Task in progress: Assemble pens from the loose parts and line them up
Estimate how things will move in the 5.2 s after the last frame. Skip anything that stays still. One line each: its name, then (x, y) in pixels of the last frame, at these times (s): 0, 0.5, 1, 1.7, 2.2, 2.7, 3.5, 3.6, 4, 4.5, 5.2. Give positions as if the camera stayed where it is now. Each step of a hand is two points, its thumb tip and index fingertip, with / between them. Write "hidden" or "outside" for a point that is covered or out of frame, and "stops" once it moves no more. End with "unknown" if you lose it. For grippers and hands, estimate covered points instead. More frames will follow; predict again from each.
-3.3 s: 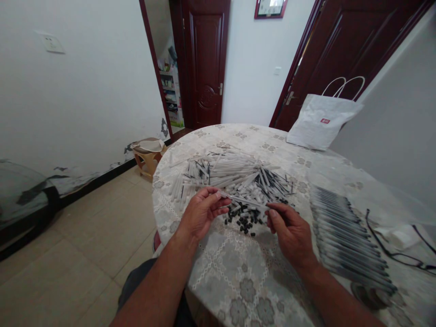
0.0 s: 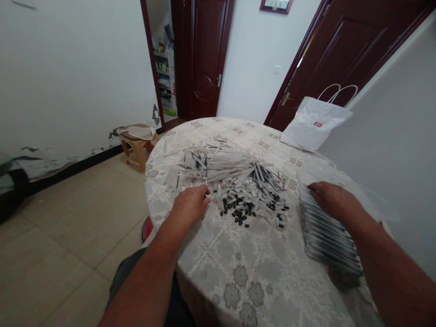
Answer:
translucent pen barrel: hidden hidden hidden hidden hidden hidden hidden hidden hidden (237, 195) (210, 180)
thin black ink refill: hidden hidden hidden hidden (234, 200) (255, 183) (265, 183) (264, 183) (261, 185) (246, 191) hidden
left hand: (211, 200)/(210, 196) (209, 201)/(210, 201) (207, 200)/(208, 199) (175, 188)/(175, 188) (210, 191)/(211, 185) (208, 189)/(208, 184) (217, 194)/(218, 195) (217, 194)/(218, 195) (217, 194)/(218, 195) (230, 200)/(231, 201) (213, 176)/(211, 180)
right hand: (307, 193)/(303, 190) (240, 208)/(237, 208) (228, 194)/(227, 192) (215, 190)/(212, 190) (250, 204)/(244, 197) (270, 193)/(266, 186) (287, 182)/(283, 181) (286, 182)/(282, 182) (282, 182)/(278, 182) (258, 193)/(252, 191) (233, 214)/(227, 210)

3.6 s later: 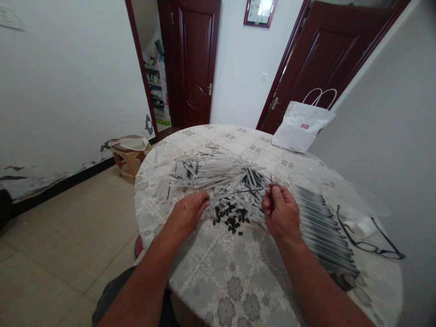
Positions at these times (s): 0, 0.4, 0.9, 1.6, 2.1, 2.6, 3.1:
translucent pen barrel: hidden hidden (228, 203) (200, 189) (198, 188) (207, 190) (228, 196)
thin black ink refill: (253, 189) (251, 191) (237, 198) hidden hidden hidden hidden
small black pen tip: hidden hidden hidden hidden hidden (232, 206) (246, 197)
left hand: (208, 204)/(210, 204) (208, 204)/(210, 204) (220, 209)/(222, 210) (202, 186)/(200, 190) (200, 186)/(196, 189) (205, 190)/(201, 191) (218, 198)/(214, 200)
right hand: (274, 186)/(271, 186) (270, 187)/(267, 187) (248, 200)/(243, 197) (225, 223)/(219, 220) (218, 229)/(217, 228) (235, 208)/(233, 207) (249, 198)/(249, 196)

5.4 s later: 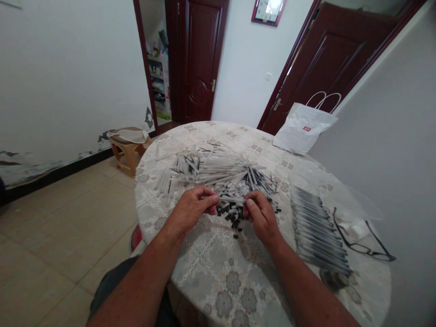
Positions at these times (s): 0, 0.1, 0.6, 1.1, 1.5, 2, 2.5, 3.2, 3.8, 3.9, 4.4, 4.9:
translucent pen barrel: (230, 199) (231, 200) (230, 200) (226, 199) (241, 198) (241, 200) (232, 206) (238, 199) (230, 206) (230, 206) (230, 205) (229, 202)
left hand: (220, 197)/(217, 200) (220, 198)/(217, 200) (218, 196)/(216, 198) (215, 194)/(212, 198) (205, 196)/(204, 197) (205, 209)/(208, 208) (209, 188)/(205, 186) (211, 190)/(214, 184) (215, 193)/(213, 188) (215, 190)/(215, 187) (219, 189)/(219, 188) (223, 189)/(221, 186)
right hand: (250, 199)/(245, 205) (248, 199)/(245, 212) (247, 200)/(246, 217) (243, 201)/(242, 214) (254, 208)/(250, 206) (254, 213)/(250, 209) (248, 221)/(244, 215) (254, 216)/(252, 210) (248, 221)/(243, 214) (246, 221)/(242, 215) (245, 220)/(241, 217) (241, 216)/(239, 217)

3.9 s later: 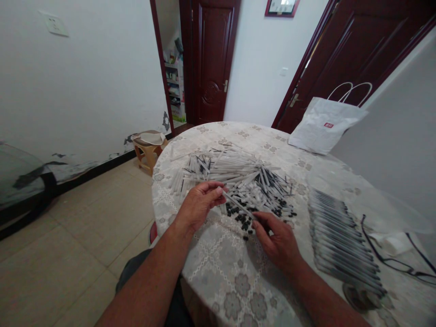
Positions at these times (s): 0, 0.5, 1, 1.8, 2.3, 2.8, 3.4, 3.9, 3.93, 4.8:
translucent pen barrel: (239, 206) (239, 205) (238, 202) (332, 193) (325, 191) hidden hidden hidden hidden hidden
left hand: (224, 189)/(224, 186) (228, 189)/(228, 188) (231, 189)/(230, 186) (237, 203)/(234, 200) (231, 198)/(227, 197) (214, 184)/(213, 186) (201, 179)/(201, 181) (203, 181)/(203, 184) (203, 181)/(203, 184) (208, 184)/(208, 187)
right hand: (255, 223)/(252, 216) (254, 221)/(250, 218) (251, 217)/(248, 218) (341, 202)/(337, 202) (337, 203)/(330, 203) (314, 198)/(308, 198) (219, 200)/(224, 202) (221, 205)/(222, 204) (221, 207)/(222, 205) (232, 213)/(234, 215)

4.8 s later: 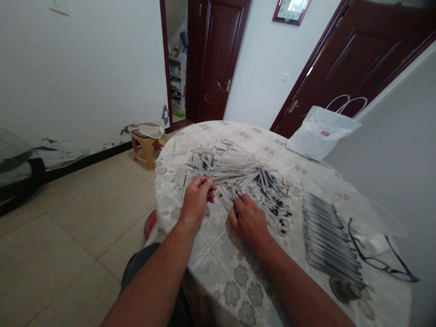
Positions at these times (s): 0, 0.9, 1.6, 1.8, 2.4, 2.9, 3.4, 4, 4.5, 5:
translucent pen barrel: hidden (215, 184) (215, 184) (215, 183) (206, 176) (210, 179) (208, 179) (208, 180) (212, 180) (226, 192)
thin black ink refill: hidden hidden hidden hidden hidden hidden (268, 189) (243, 194) (239, 196) (240, 205)
left hand: (214, 180)/(213, 183) (224, 185)/(223, 189) (225, 187)/(220, 186) (225, 186)/(220, 186) (220, 181)/(217, 185) (223, 184)/(221, 188) (221, 182)/(218, 185) (217, 180)/(215, 182) (226, 186)/(224, 185) (234, 196)/(233, 196)
right hand: (233, 209)/(235, 211) (244, 224)/(242, 218) (247, 216)/(244, 214) (245, 217)/(243, 215) (277, 195)/(275, 192) (269, 201)/(270, 205) (276, 197)/(274, 201) (258, 203)/(253, 201) (253, 206)/(247, 203) (246, 213)/(247, 219)

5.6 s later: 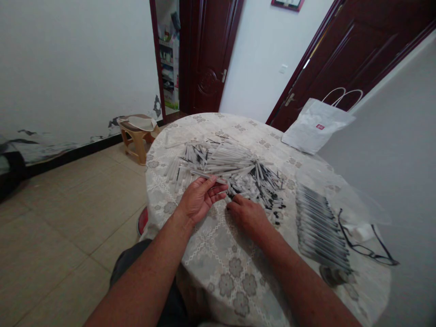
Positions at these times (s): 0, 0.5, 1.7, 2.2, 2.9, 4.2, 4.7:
translucent pen barrel: (208, 177) (217, 183) (218, 184) (220, 187) (219, 187) (240, 192) (263, 185)
left hand: (218, 178)/(216, 181) (227, 186)/(225, 185) (230, 189)/(228, 187) (232, 192)/(232, 190) (232, 194)/(232, 192) (236, 201)/(237, 198) (239, 221)/(241, 222)
right hand: (231, 210)/(230, 213) (237, 198)/(237, 192) (238, 198)/(238, 194) (245, 194)/(239, 205) (242, 198)/(239, 210) (248, 194)/(245, 194) (274, 196)/(271, 194)

